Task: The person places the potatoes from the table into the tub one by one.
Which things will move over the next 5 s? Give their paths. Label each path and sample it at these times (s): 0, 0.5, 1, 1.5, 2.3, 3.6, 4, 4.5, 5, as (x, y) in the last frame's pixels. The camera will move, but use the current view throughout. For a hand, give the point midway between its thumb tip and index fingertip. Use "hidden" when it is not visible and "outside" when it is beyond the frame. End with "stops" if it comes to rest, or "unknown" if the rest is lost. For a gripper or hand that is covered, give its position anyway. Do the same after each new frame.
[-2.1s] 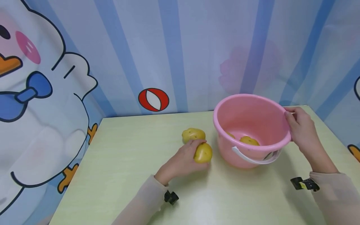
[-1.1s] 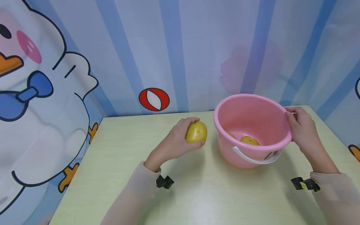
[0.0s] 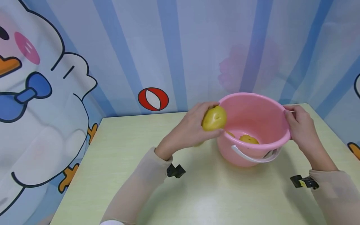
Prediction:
yellow potato: (214, 119) (225, 114) (237, 112) (244, 112) (236, 131) stops
left hand: (217, 117) (227, 111) (237, 110) (244, 111) (236, 112) (210, 107) (205, 112) (203, 116) (202, 124)

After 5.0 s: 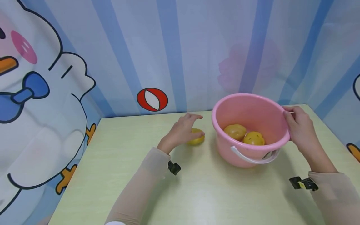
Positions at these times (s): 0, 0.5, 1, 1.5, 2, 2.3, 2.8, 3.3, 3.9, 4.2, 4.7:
yellow potato: (193, 137) (193, 137) (195, 136) (195, 136) (195, 135) (196, 135) (195, 133) (194, 131) (193, 127) (193, 125) (194, 120)
left hand: (202, 124) (199, 128) (199, 131) (199, 133) (198, 133) (199, 132) (198, 131) (197, 128) (196, 125) (195, 123) (197, 118)

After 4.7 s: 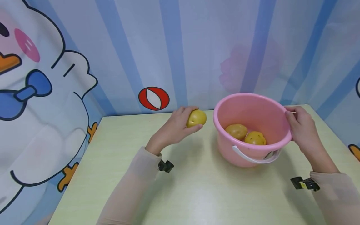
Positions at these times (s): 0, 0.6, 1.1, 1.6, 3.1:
yellow potato: (196, 119) (202, 113) (215, 114) (229, 116) (251, 142)
left hand: (198, 117) (204, 112) (217, 113) (231, 115) (227, 116)

